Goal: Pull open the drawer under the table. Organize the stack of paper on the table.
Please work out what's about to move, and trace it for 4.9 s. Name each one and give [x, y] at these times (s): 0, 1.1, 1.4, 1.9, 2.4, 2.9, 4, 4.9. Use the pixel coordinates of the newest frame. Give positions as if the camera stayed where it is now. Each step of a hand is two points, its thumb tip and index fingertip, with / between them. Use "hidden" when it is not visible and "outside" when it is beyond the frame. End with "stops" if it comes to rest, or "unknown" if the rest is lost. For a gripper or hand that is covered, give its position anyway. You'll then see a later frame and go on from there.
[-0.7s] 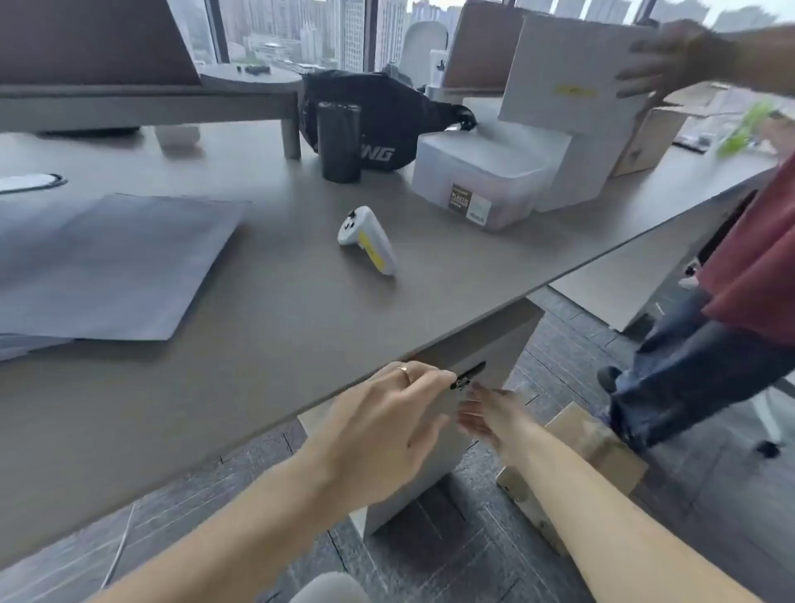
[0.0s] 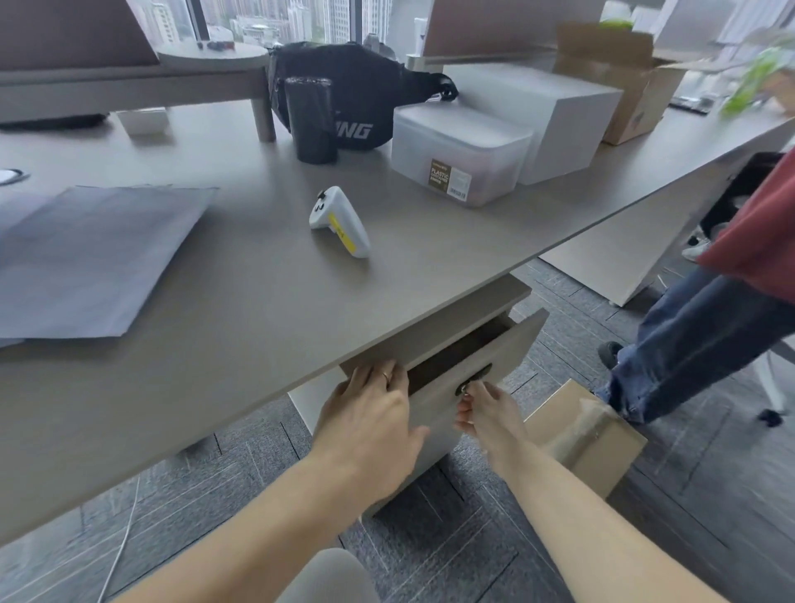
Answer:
beige cabinet drawer: [460, 370] [519, 490] stops
stack of white paper: [84, 261] [84, 261] [84, 261] outside outside outside outside outside
left hand: [429, 417]/[402, 357] [502, 466]/[468, 375] [137, 316]/[104, 220] outside outside outside unknown
right hand: [473, 390]/[461, 401] [712, 447]/[720, 407] [314, 247]/[319, 222] [63, 281]/[139, 221] outside/[21, 217] outside outside outside

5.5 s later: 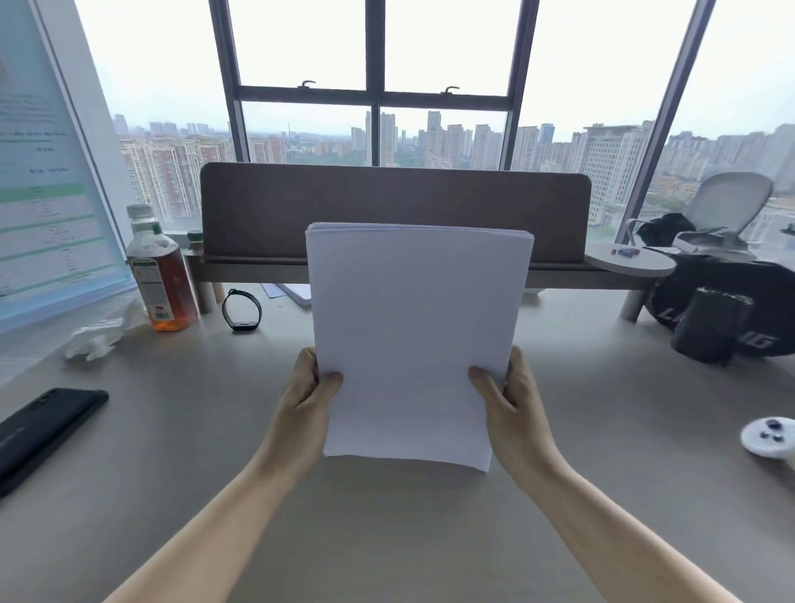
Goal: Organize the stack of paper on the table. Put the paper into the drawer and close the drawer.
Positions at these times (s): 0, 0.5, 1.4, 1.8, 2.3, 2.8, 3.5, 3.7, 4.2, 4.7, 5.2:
stack of white paper: [414, 346] [501, 314] hidden hidden outside outside outside outside outside hidden hidden
left hand: [335, 375]/[344, 364] [399, 350]/[417, 339] outside outside outside outside outside outside outside outside outside
right hand: [477, 370]/[477, 358] [574, 350]/[585, 358] outside outside outside outside outside outside outside outside outside

